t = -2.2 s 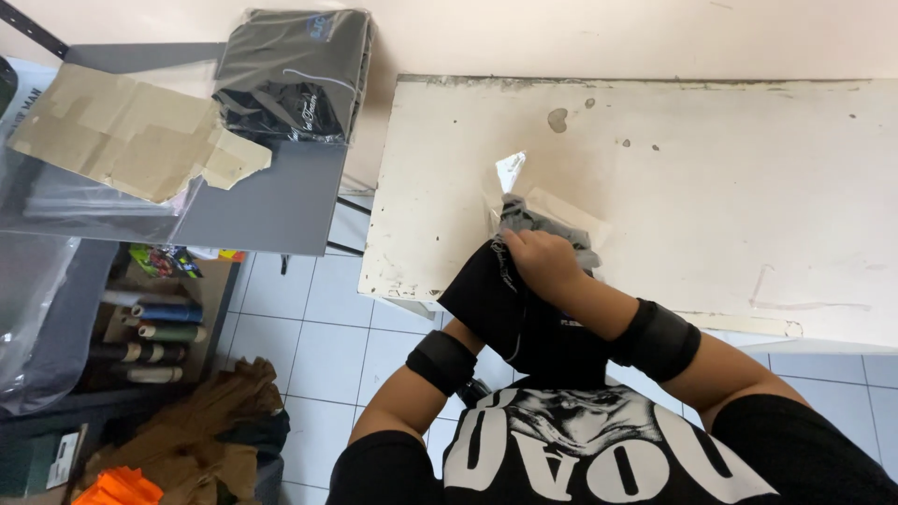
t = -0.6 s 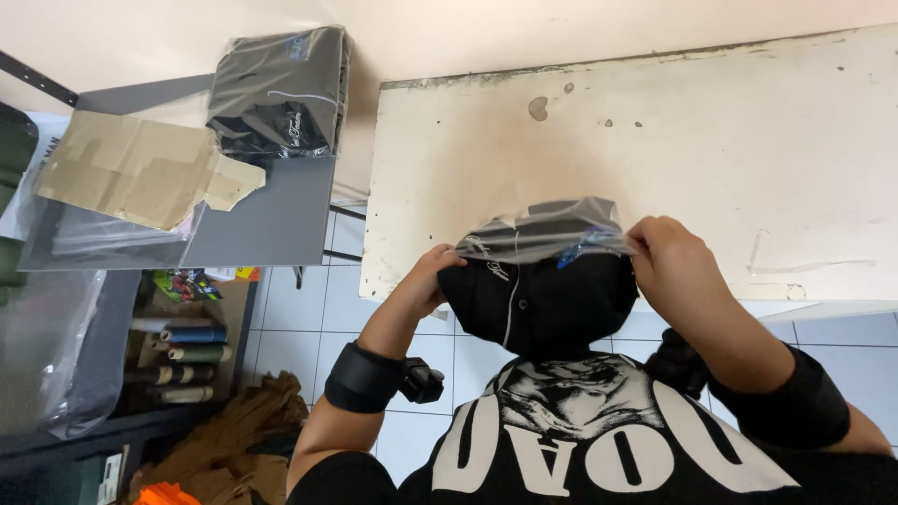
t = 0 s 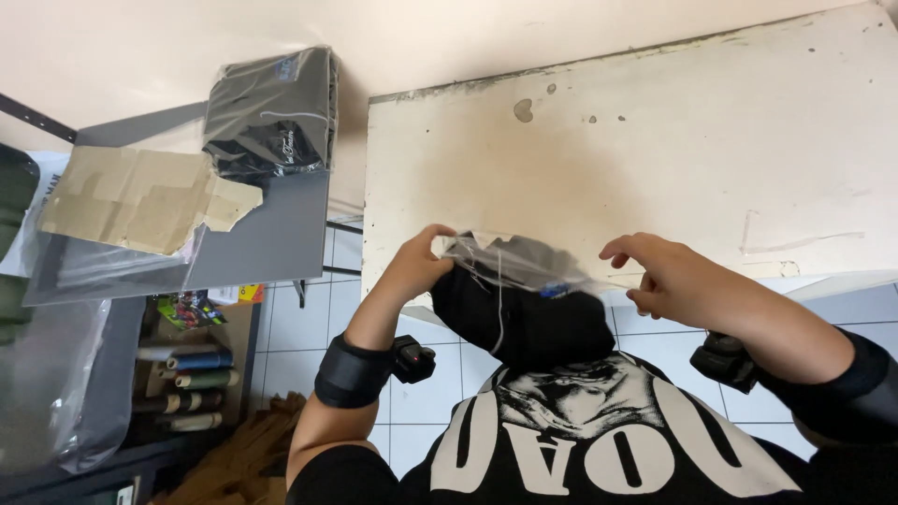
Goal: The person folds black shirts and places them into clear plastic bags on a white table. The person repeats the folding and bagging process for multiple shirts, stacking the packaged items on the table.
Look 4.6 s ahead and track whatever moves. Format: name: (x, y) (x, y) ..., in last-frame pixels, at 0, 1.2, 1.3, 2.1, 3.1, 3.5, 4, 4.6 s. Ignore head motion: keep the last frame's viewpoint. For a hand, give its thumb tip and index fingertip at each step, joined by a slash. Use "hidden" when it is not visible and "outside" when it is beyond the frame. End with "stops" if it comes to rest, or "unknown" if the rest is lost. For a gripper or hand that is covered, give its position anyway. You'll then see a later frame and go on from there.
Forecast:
folded black shirt: (522, 300) (523, 206) (525, 206) (521, 211) (588, 237) (575, 236) (572, 244) (559, 251)
clear plastic bag: (519, 261) (505, 194) (507, 196) (496, 209) (406, 241) stops
left hand: (447, 261)/(451, 234) (506, 301)/(511, 256) (510, 312)/(519, 269) (415, 198)/(413, 204) (560, 272)/(558, 227) (504, 256)/(538, 221) (507, 301)/(479, 304) (499, 320)/(485, 316)
right hand: (624, 283)/(604, 248) (627, 211)/(605, 197) (621, 219)/(607, 202) (577, 217)/(599, 199) (639, 189)/(643, 192) (635, 239)/(641, 242) (632, 278)/(642, 277) (620, 211)/(616, 228)

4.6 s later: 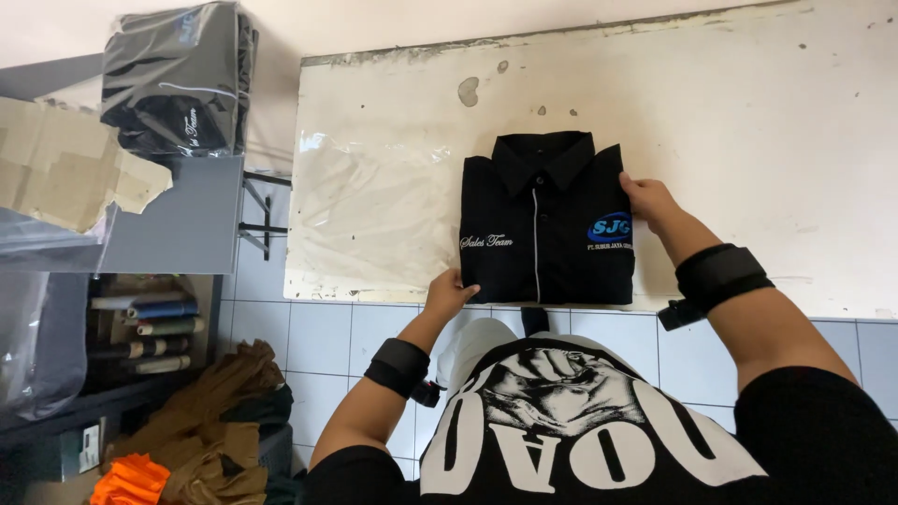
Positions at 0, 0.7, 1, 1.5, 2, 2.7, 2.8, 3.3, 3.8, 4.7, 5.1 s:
folded black shirt: (546, 224) (607, 235) stops
clear plastic bag: (373, 210) (373, 210) (373, 210) (398, 269) (236, 394) (81, 427) (28, 385) (34, 191) (43, 194) (21, 197) (21, 197)
clear plastic bag: hidden hidden hidden hidden hidden hidden hidden hidden (223, 127) (104, 103) outside
left hand: (479, 287)/(465, 280) (495, 292)/(466, 228) (436, 295)/(417, 253) (393, 329)/(398, 321) (284, 387)/(251, 356) (83, 405)/(63, 427) (52, 369)/(16, 385) (3, 188)/outside (59, 187)/(54, 181) (111, 231)/(119, 212) (76, 236)/(69, 208)
right hand: (624, 172)/(618, 191) (580, 316)/(560, 260) (602, 321)/(578, 260) (477, 293)/(443, 219) (274, 369)/(233, 342) (233, 230)/(226, 218) (243, 219)/(236, 205) (257, 205)/(269, 189) (235, 120)/(240, 110) (75, 31)/(88, 22) outside

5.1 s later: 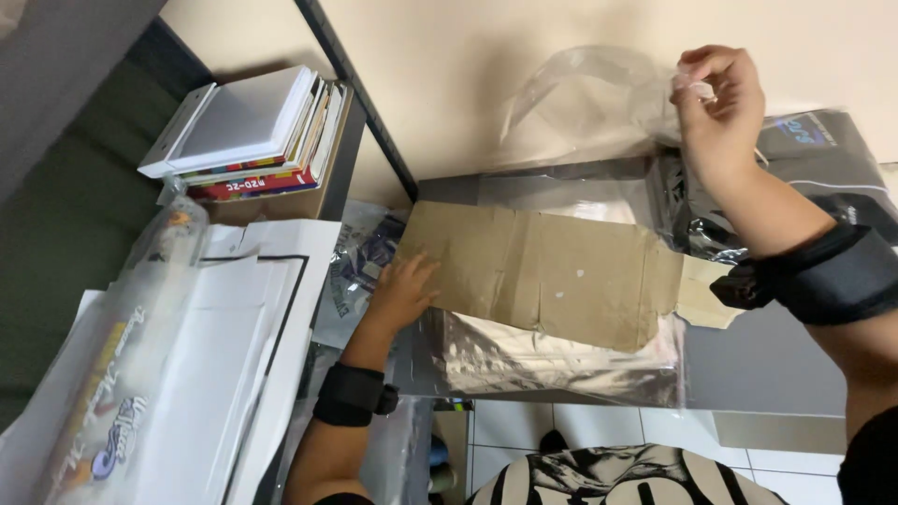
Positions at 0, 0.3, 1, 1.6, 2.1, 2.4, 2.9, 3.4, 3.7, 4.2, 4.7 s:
clear plastic bag: (596, 112) (691, 185) outside outside outside (891, 360) outside outside outside outside outside
left hand: (435, 297)/(434, 266) (598, 296)/(576, 209) outside outside outside outside/(876, 393) outside/(892, 355) outside outside outside outside
right hand: (679, 82)/(696, 78) (823, 196)/(876, 182) outside outside outside outside outside outside outside outside outside

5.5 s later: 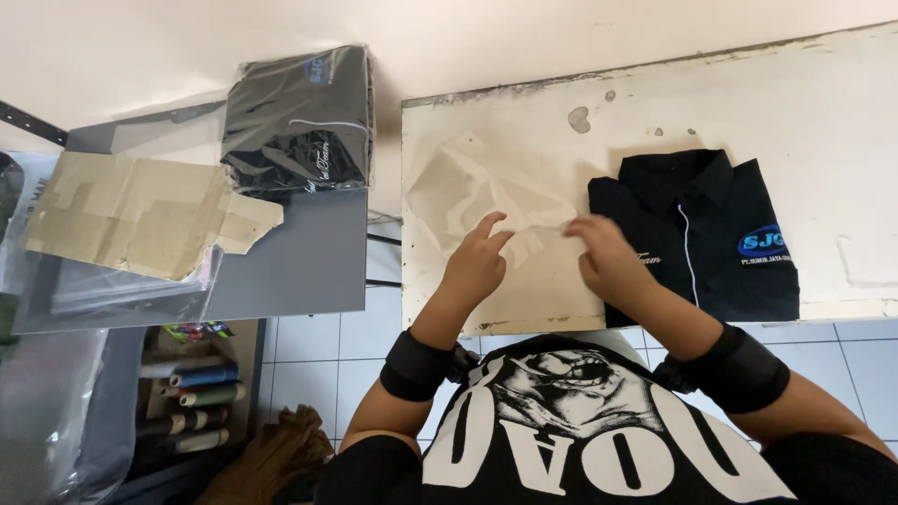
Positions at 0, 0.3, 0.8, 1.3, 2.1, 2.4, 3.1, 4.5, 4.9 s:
folded black shirt: (695, 238) (695, 238) (695, 238) (695, 238) (695, 238) (695, 238) (695, 238) (664, 263) (650, 275)
clear plastic bag: (494, 203) (498, 220) (501, 235) (533, 237) (519, 240) (515, 228) (506, 218) (493, 247) (493, 247)
left hand: (494, 258)/(510, 236) (507, 266)/(521, 240) (492, 255)/(486, 212) (513, 282)/(528, 241) (473, 281)/(456, 251) (462, 264)/(441, 238) (545, 304)/(534, 248) (531, 299)/(541, 279) (552, 277)/(534, 275)
right hand: (587, 254)/(569, 233) (539, 264)/(520, 249) (539, 269)/(514, 261) (549, 257)/(546, 255) (524, 274)/(516, 264) (518, 289)/(516, 210) (498, 274)/(505, 223) (712, 263)/(733, 239) (662, 230)/(680, 231)

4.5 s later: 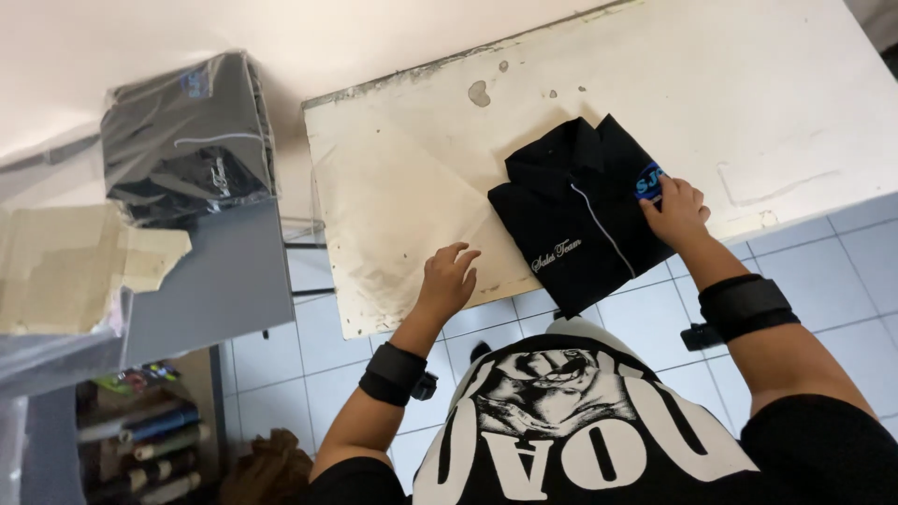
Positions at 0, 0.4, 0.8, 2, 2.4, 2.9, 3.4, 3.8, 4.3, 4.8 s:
folded black shirt: (584, 215) (568, 228) (568, 247) (564, 247) (557, 244) (592, 264) (665, 259) (639, 294) (630, 306) (548, 325)
clear plastic bag: (403, 217) (403, 217) (403, 217) (403, 217) (403, 217) (403, 217) (412, 233) (410, 231) (410, 225) (406, 252)
left hand: (471, 273)/(476, 252) (494, 246)/(478, 248) (490, 242)/(492, 249) (487, 222)/(488, 211) (520, 210)/(494, 197) (471, 279)/(460, 264) (439, 318)/(439, 314) (431, 307)/(437, 293) (433, 277)/(431, 269) (441, 260)/(438, 260)
right hand: (637, 204)/(653, 177) (590, 180)/(608, 177) (590, 211)/(584, 208) (550, 218)/(574, 179) (520, 209)/(539, 191) (579, 207)/(576, 181) (688, 207)/(674, 171) (671, 258)/(672, 212) (662, 276)/(669, 226) (573, 292)/(556, 245)

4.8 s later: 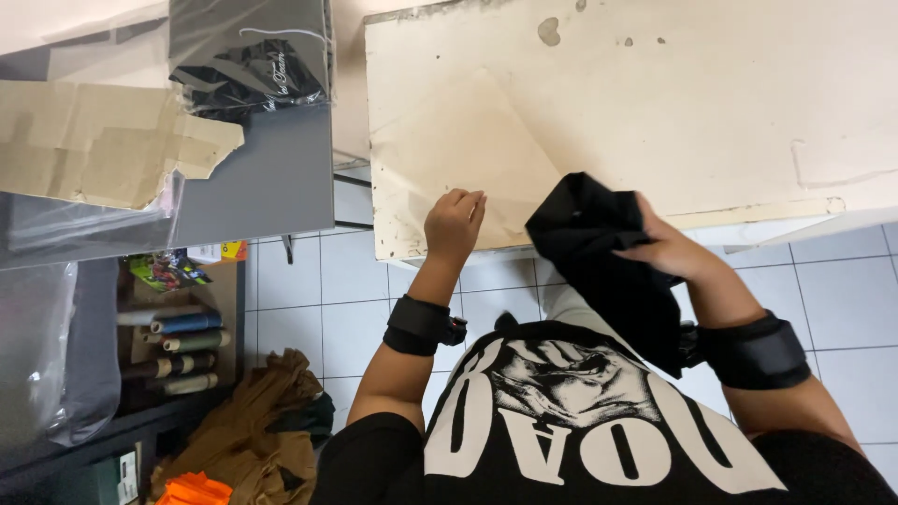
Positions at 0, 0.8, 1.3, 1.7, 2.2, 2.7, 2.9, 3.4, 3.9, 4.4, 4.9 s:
folded black shirt: (606, 267) (574, 278) (574, 256) (532, 234) (547, 240) (552, 214) (551, 211) (562, 207) (565, 196) (538, 197) (535, 173)
clear plastic bag: (466, 157) (501, 159) (513, 149) (504, 125) (567, 102) (593, 92) (592, 93) (591, 98) (591, 93) (524, 100) (502, 94)
left hand: (483, 197)/(480, 197) (527, 205)/(522, 205) (556, 207)/(556, 198) (603, 245)/(607, 239) (552, 223)/(561, 183) (534, 196)/(481, 135) (526, 193)/(497, 151) (503, 207)/(504, 198) (524, 205)/(523, 207) (441, 153)/(483, 142) (478, 156)/(528, 149)
right hand: (619, 253)/(609, 200) (570, 258)/(564, 215) (568, 226)/(574, 198) (557, 205)/(550, 190) (560, 188)/(544, 172) (586, 159)/(562, 164) (587, 160)/(569, 162) (599, 163)/(586, 160) (606, 141)/(579, 146) (530, 135)/(522, 127) (521, 78)/(547, 85)

